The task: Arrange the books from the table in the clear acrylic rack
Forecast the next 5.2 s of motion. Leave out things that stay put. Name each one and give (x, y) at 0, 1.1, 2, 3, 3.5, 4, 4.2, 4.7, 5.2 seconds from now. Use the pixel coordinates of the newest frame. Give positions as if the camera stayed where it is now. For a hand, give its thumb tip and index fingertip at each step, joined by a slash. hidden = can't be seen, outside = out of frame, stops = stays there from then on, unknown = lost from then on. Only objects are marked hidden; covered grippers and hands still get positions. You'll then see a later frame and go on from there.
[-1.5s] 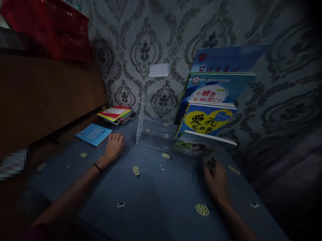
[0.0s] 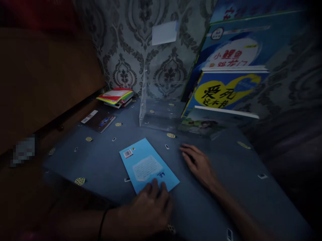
light blue book with girl on cover: (148, 169) (149, 172) (148, 171) (154, 202) (158, 157) (155, 156) (155, 157) (156, 160) (163, 174)
left hand: (169, 214)/(171, 194) (138, 146)/(141, 143) (131, 152)/(135, 148) (117, 185)/(127, 175) (143, 151)/(139, 149) (140, 146)/(139, 141) (146, 145)/(151, 141) (143, 147)/(145, 143) (143, 165)/(142, 166)
right hand: (184, 153)/(177, 149) (159, 169)/(152, 159) (155, 157)/(151, 148) (176, 220)/(166, 197) (173, 162)/(172, 164) (159, 162)/(153, 155) (143, 162)/(144, 147) (172, 184)/(172, 161) (173, 154)/(166, 150)

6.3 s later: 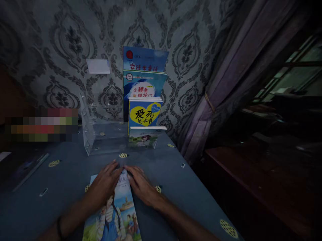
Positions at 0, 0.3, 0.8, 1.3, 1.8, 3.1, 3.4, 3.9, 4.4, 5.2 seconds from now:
light blue book with girl on cover: (111, 208) (112, 211) (112, 205) (105, 193) (106, 194) (95, 201) (93, 204) (95, 205) (94, 204) (94, 202)
left hand: (115, 178)/(124, 168) (120, 181)/(128, 173) outside/(143, 217) (122, 231)/(125, 204) (117, 224)/(122, 213) (116, 198)/(116, 190) (121, 173)/(114, 169) (117, 167)/(114, 168) (108, 172)/(110, 168) (105, 203)/(117, 196)
right hand: (128, 176)/(122, 167) (130, 173)/(124, 165) (128, 172)/(122, 167) (127, 174)/(121, 167) (126, 175)/(119, 170) (126, 174)/(119, 170) (129, 170)/(123, 166) (129, 171)/(123, 167) (119, 184)/(112, 177) (118, 176)/(111, 169)

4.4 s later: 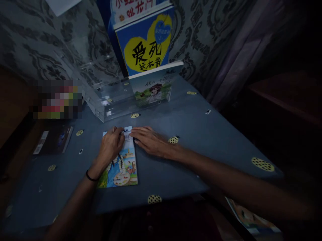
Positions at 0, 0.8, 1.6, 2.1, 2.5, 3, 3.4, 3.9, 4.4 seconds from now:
light blue book with girl on cover: (118, 157) (117, 156) (117, 158) (117, 158) (115, 159) (115, 157) (119, 157) (147, 123) (144, 68)
left hand: (122, 133)/(124, 130) (126, 156)/(135, 150) (111, 146)/(110, 136) (110, 146)/(108, 136) (108, 147)/(105, 134) (99, 140)/(98, 130) (110, 137)/(109, 132) (133, 104)/(131, 100) (124, 54)/(121, 50)
right hand: (134, 141)/(127, 137) (133, 135)/(125, 131) (115, 150)/(116, 134) (121, 157)/(124, 137) (122, 194)/(122, 158) (123, 185)/(122, 158) (135, 165)/(131, 143) (161, 116)/(157, 106) (164, 65)/(156, 52)

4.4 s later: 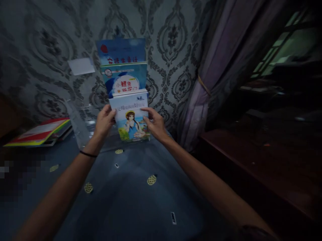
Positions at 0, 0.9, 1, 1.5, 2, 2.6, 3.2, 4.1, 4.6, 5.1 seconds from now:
light blue book with girl on cover: (131, 118) (135, 124) (135, 126) stops
left hand: (118, 109)/(117, 105) (123, 119)/(123, 117) (123, 122)/(121, 118) (121, 127)/(122, 126) (121, 130)/(123, 128) (122, 131)/(124, 130) (122, 131)/(123, 127) (119, 135)/(120, 122) (121, 133)/(120, 122) (121, 133)/(118, 121)
right hand: (144, 118)/(140, 110) (147, 124)/(144, 119) (147, 125)/(145, 121) (149, 126)/(148, 119) (150, 126)/(146, 123) (150, 126)/(146, 123) (149, 126)/(146, 123) (147, 126)/(147, 122) (147, 126)/(147, 123) (149, 130)/(151, 126)

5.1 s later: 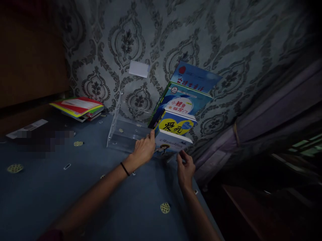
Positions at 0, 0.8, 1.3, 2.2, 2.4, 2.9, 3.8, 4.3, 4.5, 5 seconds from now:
dark brown glossy book: (41, 137) (43, 133) (46, 134) (69, 196) (70, 195) (74, 196) (84, 194) (86, 196) (85, 196) (80, 189)
left hand: (153, 144)/(154, 131) (71, 138)/(76, 132) (62, 147)/(60, 141) outside/(70, 229) outside/(72, 218) (72, 206)/(82, 185) (76, 197)/(82, 182) (81, 209)/(85, 189) (90, 236)/(96, 206) outside/(99, 209)
right hand: (179, 154)/(179, 150) (147, 176)/(146, 171) (147, 176)/(145, 172) (144, 191)/(136, 185) unknown

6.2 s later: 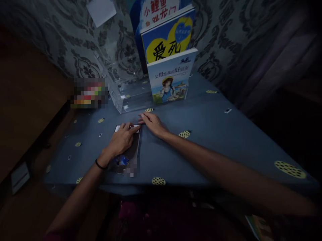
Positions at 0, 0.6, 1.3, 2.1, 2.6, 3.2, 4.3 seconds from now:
dark brown glossy book: (124, 149) (123, 151) (123, 149) (123, 147) (123, 150) (124, 150) (110, 153)
left hand: (131, 135)/(140, 127) (133, 131)/(140, 128) (133, 131)/(138, 127) (131, 131)/(140, 125) (118, 130)/(124, 127) (114, 135)/(117, 129) (91, 159)/(96, 148)
right hand: (140, 114)/(136, 118) (128, 158)/(127, 161) (124, 177)/(125, 178) (125, 174)/(126, 177) (134, 144)/(130, 145) (143, 133)/(134, 131) (139, 140)/(130, 138)

